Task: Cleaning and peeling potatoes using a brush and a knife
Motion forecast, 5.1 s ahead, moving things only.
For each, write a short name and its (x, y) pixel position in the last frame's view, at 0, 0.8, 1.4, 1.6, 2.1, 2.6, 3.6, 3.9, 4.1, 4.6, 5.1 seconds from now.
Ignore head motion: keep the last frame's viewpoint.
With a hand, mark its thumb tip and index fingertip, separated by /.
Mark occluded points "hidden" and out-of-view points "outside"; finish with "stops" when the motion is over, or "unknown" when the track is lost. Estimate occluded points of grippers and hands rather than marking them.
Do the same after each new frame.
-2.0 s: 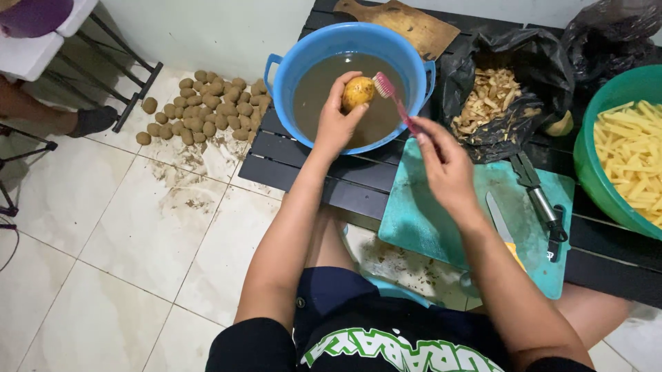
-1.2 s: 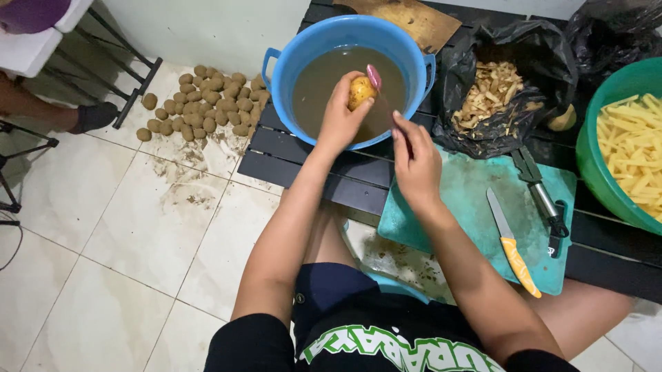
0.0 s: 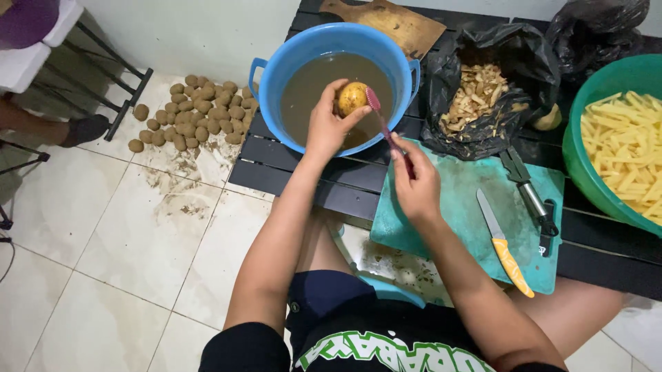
pink toothbrush: (387, 131) (383, 127) (379, 126) (377, 113) (376, 108) (378, 112) (385, 124) (382, 117) (388, 120) (385, 131) (394, 130)
left hand: (371, 112)/(351, 80) (372, 112)/(349, 82) (374, 113)/(351, 82) (373, 113)/(350, 82) (376, 115)/(354, 82) (378, 119)/(357, 83) (378, 122)/(358, 85) (380, 125)/(362, 86) (380, 123)/(361, 83) (349, 94)/(341, 76) (333, 89)/(337, 82)
right hand: (394, 151)/(392, 137) (390, 149)/(387, 136) (388, 147)/(385, 135) (387, 138)/(384, 126) (386, 135)/(383, 123) (390, 137)/(386, 125) (396, 150)/(392, 139) (393, 138)/(390, 127) (399, 148)/(394, 134) (400, 159)/(394, 147) (411, 161)/(405, 147)

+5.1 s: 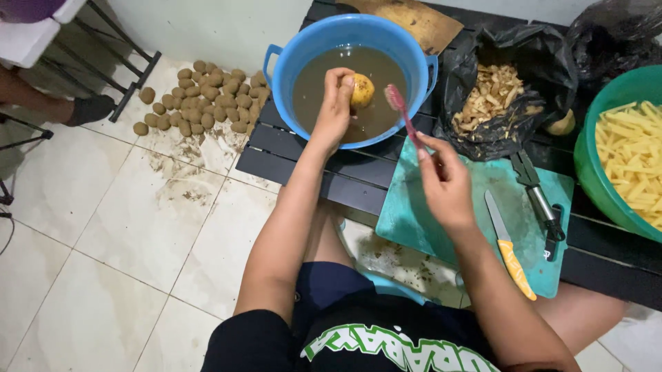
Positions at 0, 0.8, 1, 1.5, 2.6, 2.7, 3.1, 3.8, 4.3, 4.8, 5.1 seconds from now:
yellow potato: (361, 90) (364, 99) (359, 98) (360, 97) (370, 103) (368, 105) (366, 101) (357, 83) (350, 68) (357, 96) (358, 98)
pink toothbrush: (409, 125) (387, 115) (386, 132) (387, 134) (388, 118) (383, 115) (389, 125) (380, 112) (421, 66) (397, 113) (393, 131)
left hand: (349, 79)/(353, 73) (360, 88)/(363, 83) (352, 82)/(356, 78) (354, 83)/(358, 80) (359, 86)/(366, 89) (357, 87)/(363, 88) (354, 85)/(361, 87) (363, 113)/(350, 87) (366, 72)/(355, 57) (346, 70)/(347, 82) (350, 74)/(354, 85)
right hand: (424, 157)/(418, 143) (395, 140)/(392, 127) (393, 154)/(391, 139) (396, 156)/(393, 142) (397, 145)/(394, 132) (391, 137)/(388, 125) (396, 147)/(395, 135) (393, 113)/(391, 114) (432, 86)/(428, 75) (408, 137)/(404, 120) (402, 157)/(400, 141)

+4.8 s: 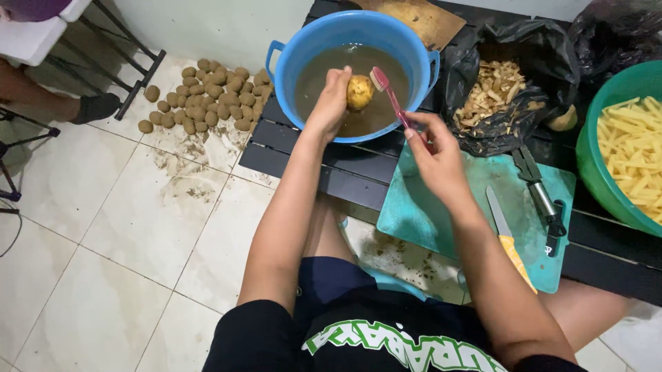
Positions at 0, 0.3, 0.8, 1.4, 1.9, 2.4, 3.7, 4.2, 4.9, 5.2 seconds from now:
pink toothbrush: (398, 107) (394, 126) (379, 118) (387, 135) (388, 136) (389, 135) (393, 130) (393, 128) (395, 132) (402, 137)
right hand: (409, 131)/(405, 115) (403, 151)/(401, 136) (387, 144)/(386, 128) (398, 160)/(395, 148) (400, 160)/(399, 147) (398, 160)/(397, 148) (407, 152)/(402, 142) (403, 153)/(400, 140) (405, 156)/(402, 144) (410, 159)/(409, 147)

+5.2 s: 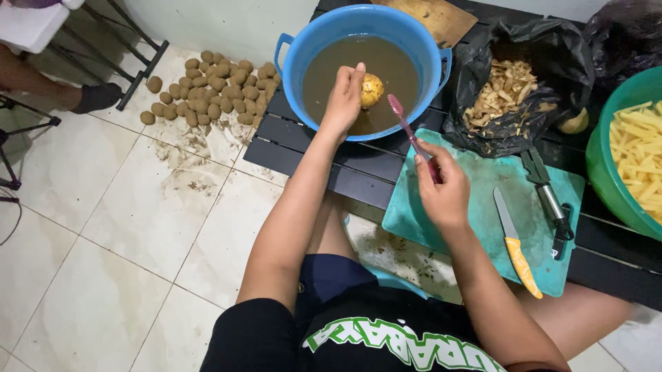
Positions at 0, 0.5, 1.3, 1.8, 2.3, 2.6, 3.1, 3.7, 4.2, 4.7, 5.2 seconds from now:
yellow potato: (371, 90) (370, 91) (362, 85) (365, 89) (368, 88) (372, 95) (379, 94) (371, 99) (354, 82) (355, 84) (367, 79)
pink toothbrush: (412, 136) (403, 134) (401, 124) (389, 131) (392, 130) (394, 108) (420, 108) (410, 113) (398, 111) (404, 115) (417, 111)
left hand: (360, 66)/(357, 85) (365, 65)/(362, 81) (357, 65)/(365, 65) (350, 62)/(364, 75) (352, 63)/(365, 77) (368, 71)/(363, 88) (403, 108)/(380, 77) (387, 110)/(366, 85) (346, 75)/(360, 66) (346, 75)/(362, 69) (352, 60)/(364, 63)
right hand: (419, 158)/(418, 146) (413, 157)/(411, 146) (408, 153)/(407, 137) (399, 157)/(399, 142) (400, 155)/(399, 142) (402, 136)/(401, 123) (426, 135)/(426, 121) (422, 140)/(421, 126) (408, 139)/(406, 125) (419, 138)/(415, 124) (427, 134)/(424, 123)

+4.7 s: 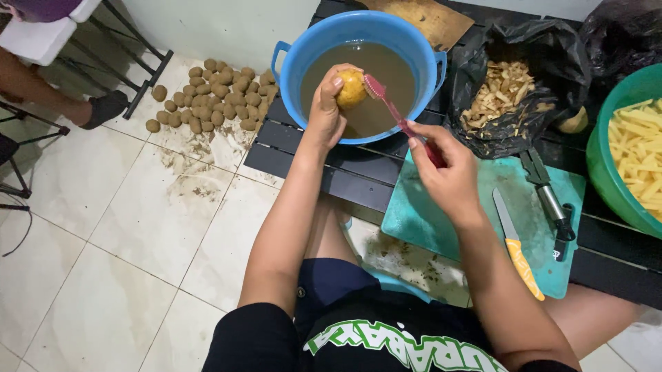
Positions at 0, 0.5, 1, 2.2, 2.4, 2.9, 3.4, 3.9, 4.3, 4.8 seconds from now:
yellow potato: (351, 89) (364, 83) (373, 79) (371, 84) (373, 82) (369, 77) (361, 106) (356, 50) (373, 78) (373, 84)
pink toothbrush: (399, 118) (413, 114) (414, 114) (410, 119) (402, 124) (423, 104) (424, 98) (433, 85) (409, 94) (396, 98)
left hand: (341, 80)/(358, 73) (348, 65)/(361, 67) (364, 59)/(377, 64) (354, 62)/(378, 73) (356, 62)/(373, 69) (376, 70)/(367, 58) (363, 113)/(365, 88) (364, 51)/(348, 40) (362, 66)/(373, 56) (366, 64)/(377, 66)
right hand: (414, 141)/(411, 127) (423, 137)/(420, 126) (425, 138)/(424, 126) (417, 142)/(417, 132) (412, 144)/(412, 133) (430, 129)/(430, 117) (433, 118)/(431, 108) (442, 109)/(440, 99) (416, 120)/(414, 107) (400, 123)/(400, 113)

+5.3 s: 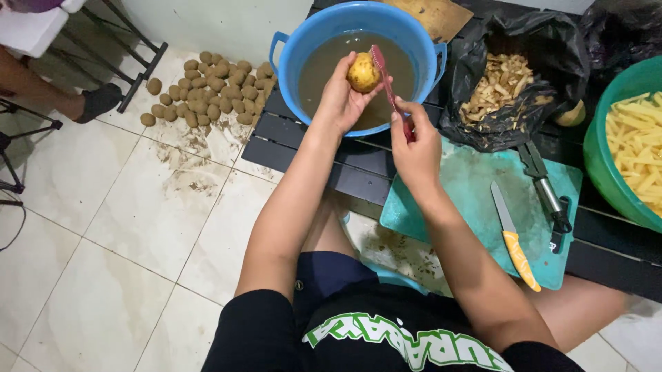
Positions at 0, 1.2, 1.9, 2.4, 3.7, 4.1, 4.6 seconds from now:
yellow potato: (363, 73) (355, 71) (371, 79) (359, 73) (362, 89) (359, 97) (359, 97)
pink toothbrush: (390, 92) (386, 119) (391, 93) (384, 97) (412, 119) (418, 111) (434, 112)
left hand: (354, 54)/(367, 55) (337, 57)/(346, 52) (362, 56)/(368, 65) (353, 54)/(354, 55) (375, 100)/(365, 75) (376, 106)/(361, 81) (376, 104)/(361, 81)
right hand: (396, 119)/(395, 109) (392, 139)/(391, 126) (394, 120)/(394, 107) (388, 123)/(389, 110) (426, 135)/(421, 122) (424, 140)/(419, 126) (453, 131)/(446, 119)

